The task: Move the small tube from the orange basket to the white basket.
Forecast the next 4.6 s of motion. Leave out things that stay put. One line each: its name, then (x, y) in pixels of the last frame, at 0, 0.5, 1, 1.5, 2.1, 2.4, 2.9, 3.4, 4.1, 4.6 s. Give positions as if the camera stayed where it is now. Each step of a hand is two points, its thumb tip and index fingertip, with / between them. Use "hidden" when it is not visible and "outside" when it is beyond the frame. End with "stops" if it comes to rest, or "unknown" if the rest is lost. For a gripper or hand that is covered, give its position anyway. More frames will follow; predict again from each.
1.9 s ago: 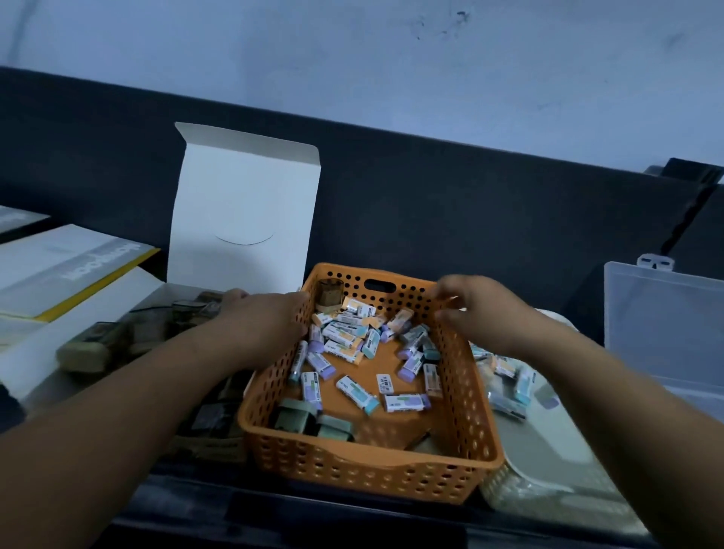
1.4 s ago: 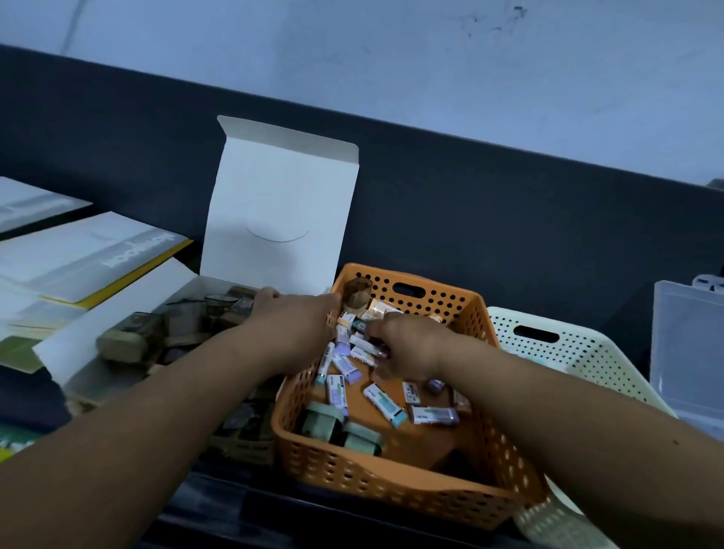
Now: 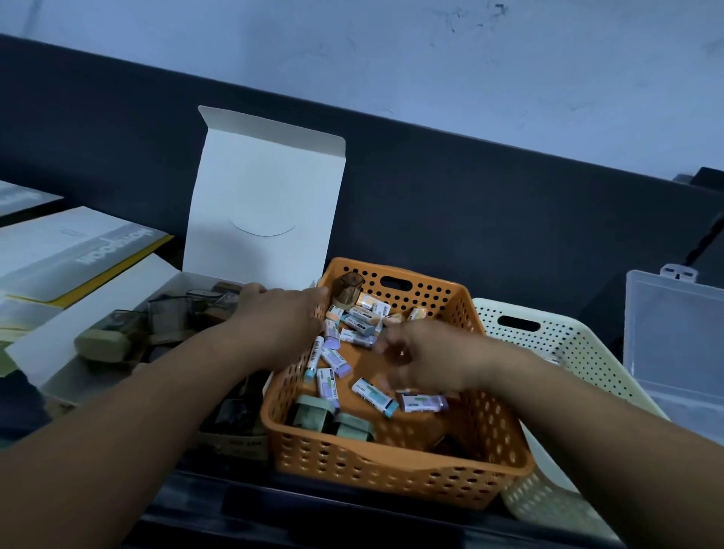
small tube with teal end: (374, 397) (374, 397) (403, 357) hidden hidden hidden hidden hidden hidden hidden
small tube with purple end: (424, 403) (394, 383) (390, 346) (521, 361) hidden hidden hidden hidden hidden hidden
bunch of small teal and purple tubes: (359, 331) (359, 331) (359, 331) (359, 331) (354, 320) (361, 340) (365, 351) (442, 295) hidden hidden
right hand: (375, 384)/(369, 359) (374, 373)/(370, 357) (389, 375)/(386, 362) (496, 330)/(501, 293) (352, 341)/(355, 300) (371, 361)/(356, 331) (374, 367)/(358, 342) (436, 311)/(438, 295) (374, 334)/(356, 318) (364, 350)/(341, 348)

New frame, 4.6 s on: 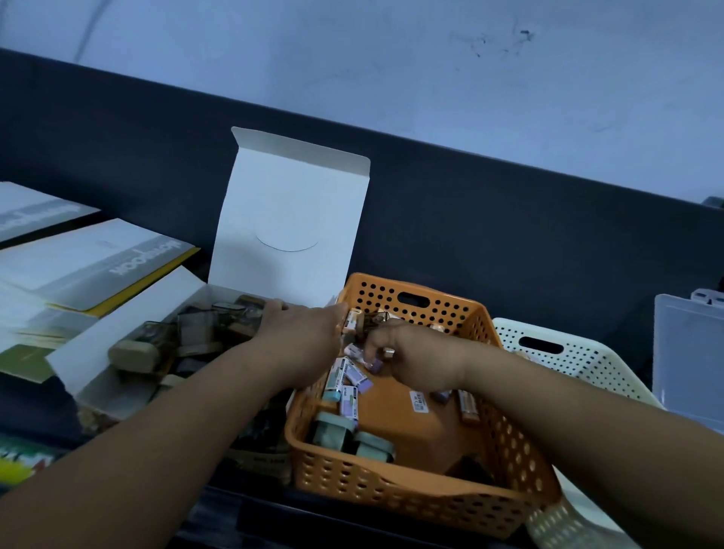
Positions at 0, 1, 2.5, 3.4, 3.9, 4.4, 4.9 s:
bunch of small pastel tubes: (345, 387) (364, 406) (359, 407) (547, 398) hidden hidden hidden
left hand: (338, 324)/(346, 305) (339, 323)/(352, 299) (332, 325)/(348, 301) (341, 319)/(351, 300) (335, 320)/(350, 299) (338, 323)/(351, 300) (373, 331)/(368, 281)
right hand: (383, 368)/(360, 366) (390, 401)/(384, 368) (372, 425)/(335, 385) (524, 362)/(528, 330) (406, 355)/(406, 333) (404, 380)/(384, 354) (418, 345)/(410, 345)

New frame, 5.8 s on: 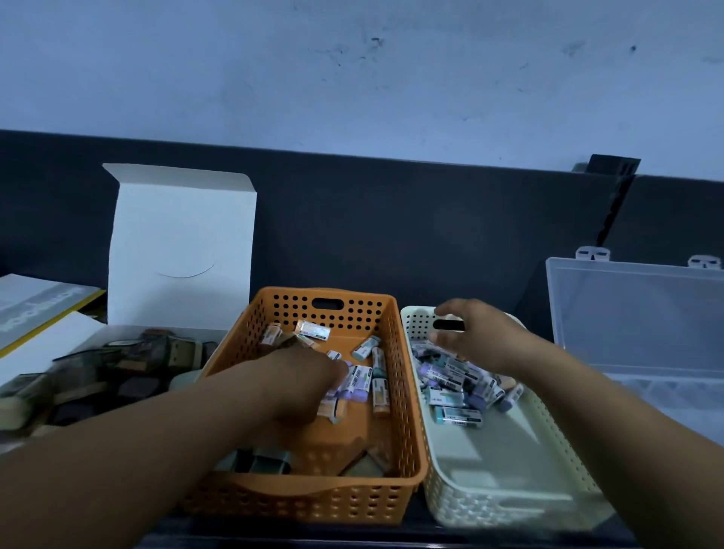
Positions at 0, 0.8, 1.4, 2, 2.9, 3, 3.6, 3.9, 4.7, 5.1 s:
small tube with orange end: (327, 405) (144, 311) (133, 326) (124, 338) (348, 306) (400, 323) (449, 454) hidden hidden hidden
small tube with purple end: (344, 380) (328, 366) (326, 386) (286, 342) (423, 327) (454, 336) hidden hidden hidden hidden
brown translucent sharpener: (294, 342) (294, 342) (294, 342) (294, 342) (294, 342) (294, 342) (294, 342) (292, 348) (387, 318) (353, 314)
dark brown sharpener: (364, 463) (364, 463) (364, 463) (364, 463) (364, 463) (364, 463) (364, 463) (364, 463) (342, 422) (331, 402)
left hand: (315, 395)/(339, 384) (172, 327)/(157, 313) (221, 308)/(220, 288) (135, 360)/(166, 325) (373, 329)/(373, 311) (422, 348)/(422, 328) (291, 334)/(287, 314) (243, 341)/(241, 323) (375, 463)/(389, 444) (335, 433)/(344, 399)
right hand: (429, 331)/(433, 307) (323, 379)/(310, 350) (326, 399)/(306, 385) (261, 363)/(255, 350) (408, 346)/(407, 332) (444, 356)/(439, 339) (383, 337)/(370, 315) (288, 347)/(281, 329) (366, 329)/(369, 309) (333, 329)/(334, 308)

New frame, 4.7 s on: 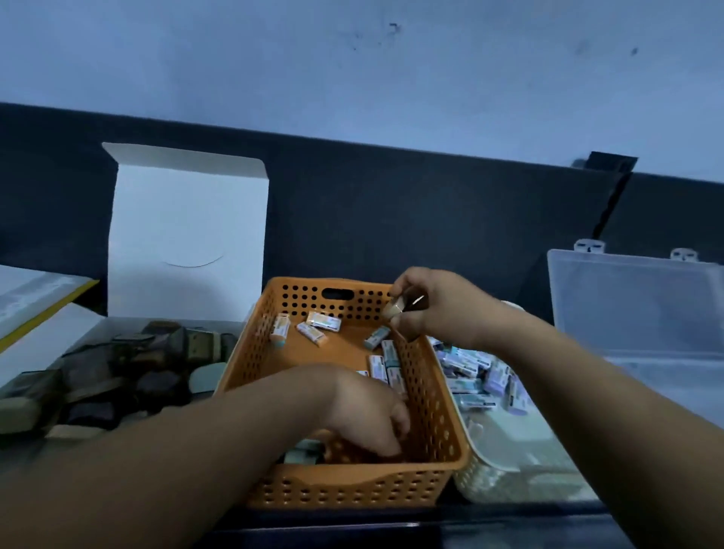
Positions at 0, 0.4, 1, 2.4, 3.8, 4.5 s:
brown translucent sharpener: (403, 308) (369, 304) (155, 344) hidden hidden hidden
dark brown sharpener: (373, 410) (362, 391) (76, 348) hidden hidden hidden
green sharpener: (257, 445) (257, 445) (257, 445) (271, 433) hidden hidden
green sharpener: (303, 453) (303, 453) (303, 453) (330, 396) (124, 352) (161, 365)
left hand: (409, 448)/(415, 430) (368, 422)/(371, 388) (107, 356)/(113, 342) (286, 402)/(311, 343) (95, 409)/(69, 347) (188, 319)/(169, 274)
right hand: (390, 319)/(392, 299) (359, 320)/(358, 298) (143, 370)/(108, 346) (328, 417)/(308, 387) (113, 374)/(114, 325) (311, 300)/(308, 288)

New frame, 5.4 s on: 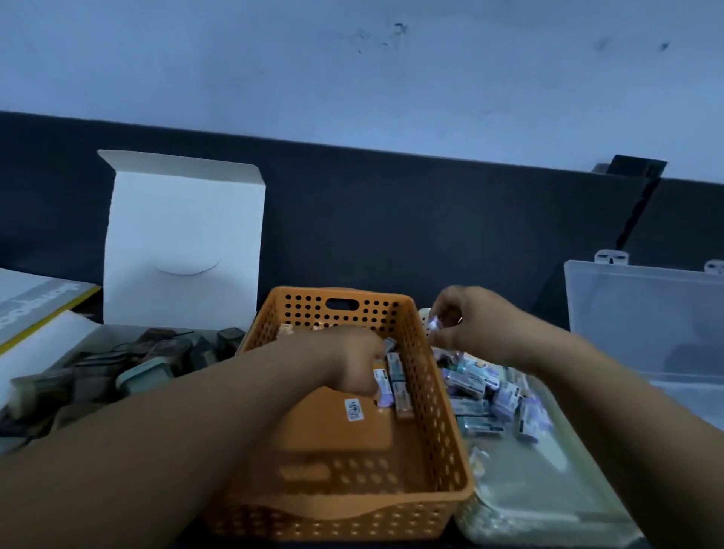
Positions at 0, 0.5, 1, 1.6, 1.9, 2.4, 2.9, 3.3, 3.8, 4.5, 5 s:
orange perforated basket: (342, 419) (342, 419) (342, 419) (334, 407) (329, 411) (326, 409) (329, 412) (321, 405) (326, 406) (336, 415) (336, 415)
small tube with purple end: (382, 387) (397, 338) hidden hidden hidden hidden hidden hidden hidden hidden hidden
small white labelled tube: (328, 336) (328, 336) (328, 336) (307, 340) (304, 349) (354, 287) hidden hidden hidden hidden hidden
small orange and white tube: (285, 331) (285, 331) (285, 331) (285, 331) (285, 331) (285, 331) (285, 331) (274, 340) (275, 358) hidden hidden
left hand: (382, 390)/(386, 354) (407, 354)/(398, 330) (373, 316)/(354, 278) (261, 344)/(266, 326) (256, 344)/(266, 319) (249, 344)/(264, 328) (255, 345)/(262, 322) (256, 340)/(262, 325) (257, 342)/(266, 320) (381, 362)/(374, 311) (406, 412)/(401, 367)
right hand: (423, 334)/(429, 322) (482, 355)/(481, 337) (451, 311)/(440, 302) (294, 343)/(308, 329) (293, 358)/(295, 337) (347, 296)/(340, 281) (327, 312)/(322, 290) (263, 362)/(268, 329) (260, 380)/(264, 342) (445, 334)/(452, 287) (455, 357)/(450, 323)

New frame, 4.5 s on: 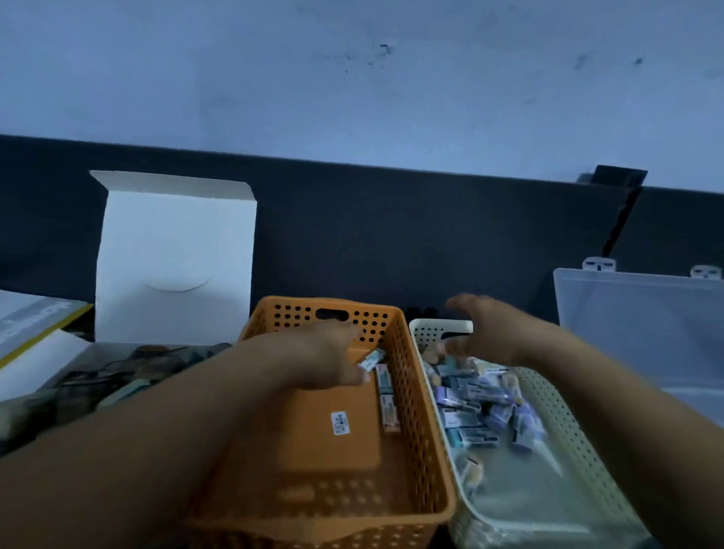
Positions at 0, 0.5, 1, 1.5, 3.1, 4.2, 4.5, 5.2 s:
orange perforated basket: (328, 424) (328, 424) (328, 424) (328, 424) (317, 434) (318, 424) (308, 406) (316, 430)
pair of small pastel tubes: (387, 398) (387, 410) (386, 412) (385, 413) (474, 432) hidden hidden hidden
left hand: (372, 375)/(365, 322) (399, 424)/(395, 379) (397, 451)/(397, 380) (395, 445)/(375, 399) (266, 354)/(265, 341) (250, 348)/(261, 332) (234, 333)/(259, 289) (233, 355)/(260, 320)
right hand: (435, 345)/(443, 298) (447, 367)/(441, 333) (444, 379)/(435, 349) (441, 382)/(434, 353) (374, 360)/(354, 341) (389, 354)/(410, 322) (410, 345)/(405, 328) (413, 362)/(399, 352)

